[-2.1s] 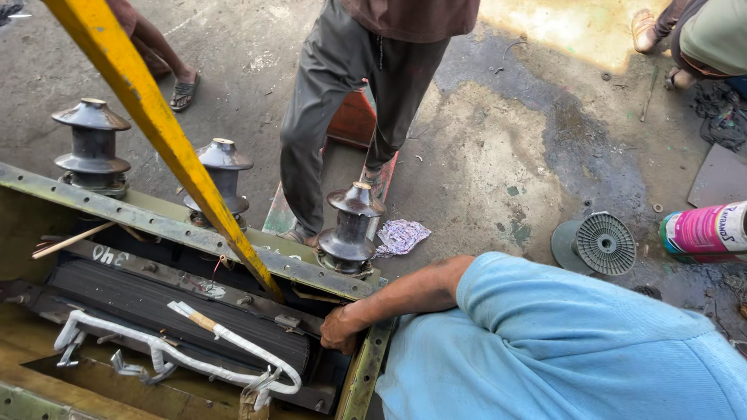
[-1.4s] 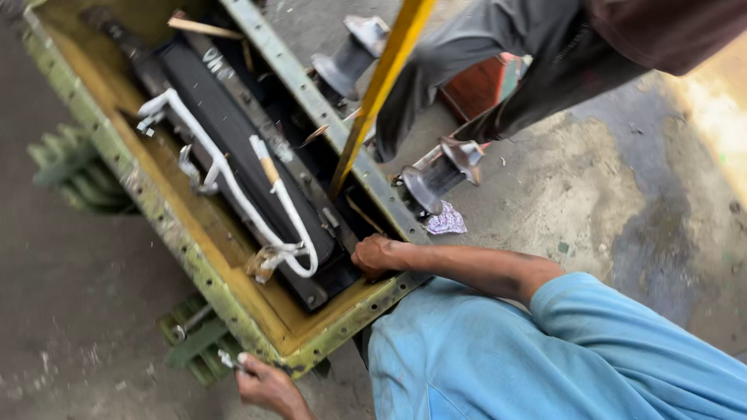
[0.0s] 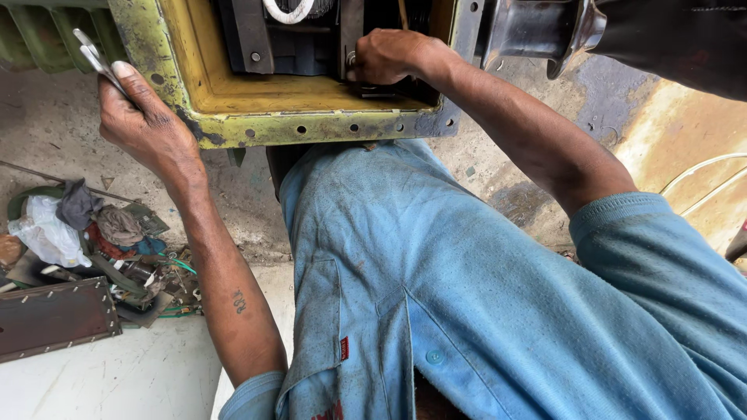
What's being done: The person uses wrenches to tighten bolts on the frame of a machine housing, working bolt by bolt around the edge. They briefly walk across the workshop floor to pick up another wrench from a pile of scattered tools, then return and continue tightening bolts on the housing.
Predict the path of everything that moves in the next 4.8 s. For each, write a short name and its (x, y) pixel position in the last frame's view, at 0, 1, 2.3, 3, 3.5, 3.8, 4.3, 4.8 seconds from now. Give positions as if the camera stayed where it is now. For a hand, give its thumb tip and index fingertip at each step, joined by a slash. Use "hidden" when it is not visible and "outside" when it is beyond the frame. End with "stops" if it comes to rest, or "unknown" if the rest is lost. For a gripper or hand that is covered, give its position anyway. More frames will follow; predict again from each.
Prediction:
silver open-ended wrench: (104, 68) (107, 64) (100, 58) (83, 53) (83, 58) (76, 63) (64, 56) (80, 51)
dark steel ring spanner: (378, 93) (380, 90) hidden (384, 64) (384, 75) (385, 81) (378, 80) hidden
left hand: (118, 68)/(144, 88) (126, 67)/(151, 78) (117, 50)/(136, 64) (103, 45)/(130, 62) (105, 56)/(114, 60) (98, 60)/(117, 64) (90, 53)/(121, 71) (105, 55)/(130, 71)
right hand: (347, 75)/(368, 77) (354, 73)/(388, 66) (359, 55)/(379, 53) (361, 59)/(364, 56) (352, 66)/(383, 50) (352, 67)/(372, 62) (351, 70)/(379, 64) (357, 59)/(388, 66)

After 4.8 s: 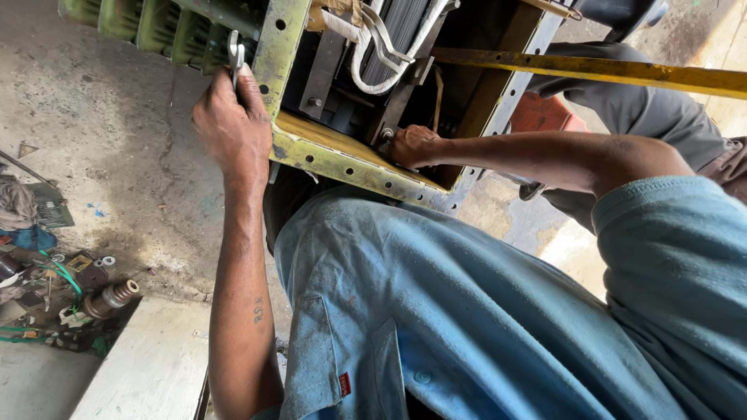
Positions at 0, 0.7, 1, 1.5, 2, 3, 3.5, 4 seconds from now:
silver open-ended wrench: (235, 61) (140, 51) outside outside outside outside hidden hidden
dark steel ring spanner: hidden hidden hidden hidden (269, 188) (404, 136) (425, 126) (364, 109)
left hand: (241, 69)/(245, 86) (133, 18)/(137, 19) outside outside outside (360, 128)/(384, 131) (371, 132)/(377, 124) (331, 109)/(341, 90)
right hand: (389, 145)/(408, 158) (405, 137)/(406, 132) (363, 104)/(366, 101) (281, 116)/(289, 100) (261, 167)/(280, 155) (438, 126)/(414, 130) (421, 128)/(410, 128) (352, 117)/(364, 113)

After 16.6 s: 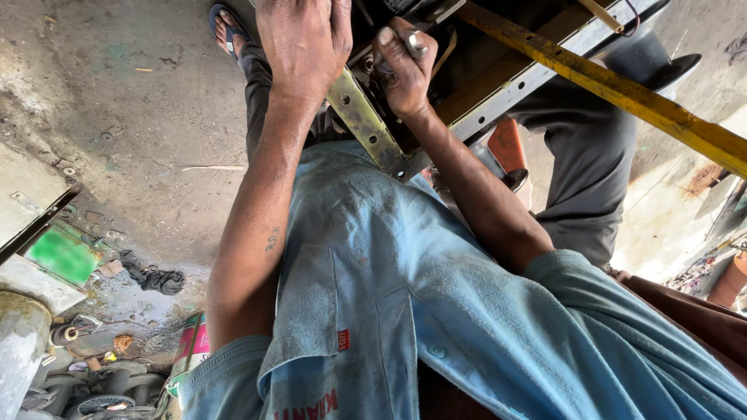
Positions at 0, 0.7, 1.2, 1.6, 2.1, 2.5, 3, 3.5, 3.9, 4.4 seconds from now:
dark steel ring spanner: (411, 44) (391, 32) (409, 66) (422, 90) (436, 116) (411, 119) (391, 126) (379, 127) stops
right hand: (385, 31)/(384, 58) (369, 24)/(371, 46) unknown

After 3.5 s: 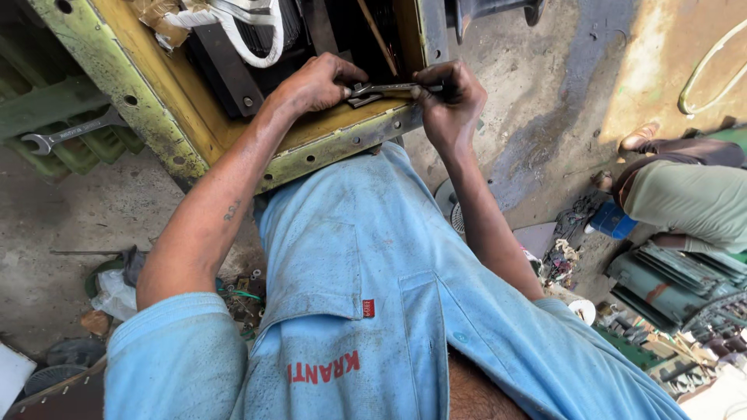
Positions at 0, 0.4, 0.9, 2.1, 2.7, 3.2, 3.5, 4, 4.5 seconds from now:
dark steel ring spanner: (394, 89) (398, 80) (400, 90) hidden (393, 84) (385, 79) (391, 88) (394, 80) (397, 69)
left hand: (346, 95)/(364, 76) (359, 88)/(367, 73) (356, 95)/(365, 76) (340, 92)/(364, 79) (339, 89)/(352, 80) (350, 101)/(358, 74) (364, 101)/(375, 76) (354, 97)/(370, 70) (372, 78)/(388, 61)
right hand: (419, 89)/(425, 82) (429, 74)/(440, 76) (426, 95)/(431, 99) (282, 146)/(283, 129) (398, 63)/(389, 63) (418, 64)/(416, 59) (429, 83)/(436, 76) (453, 64)/(455, 69) (436, 43)/(439, 22)

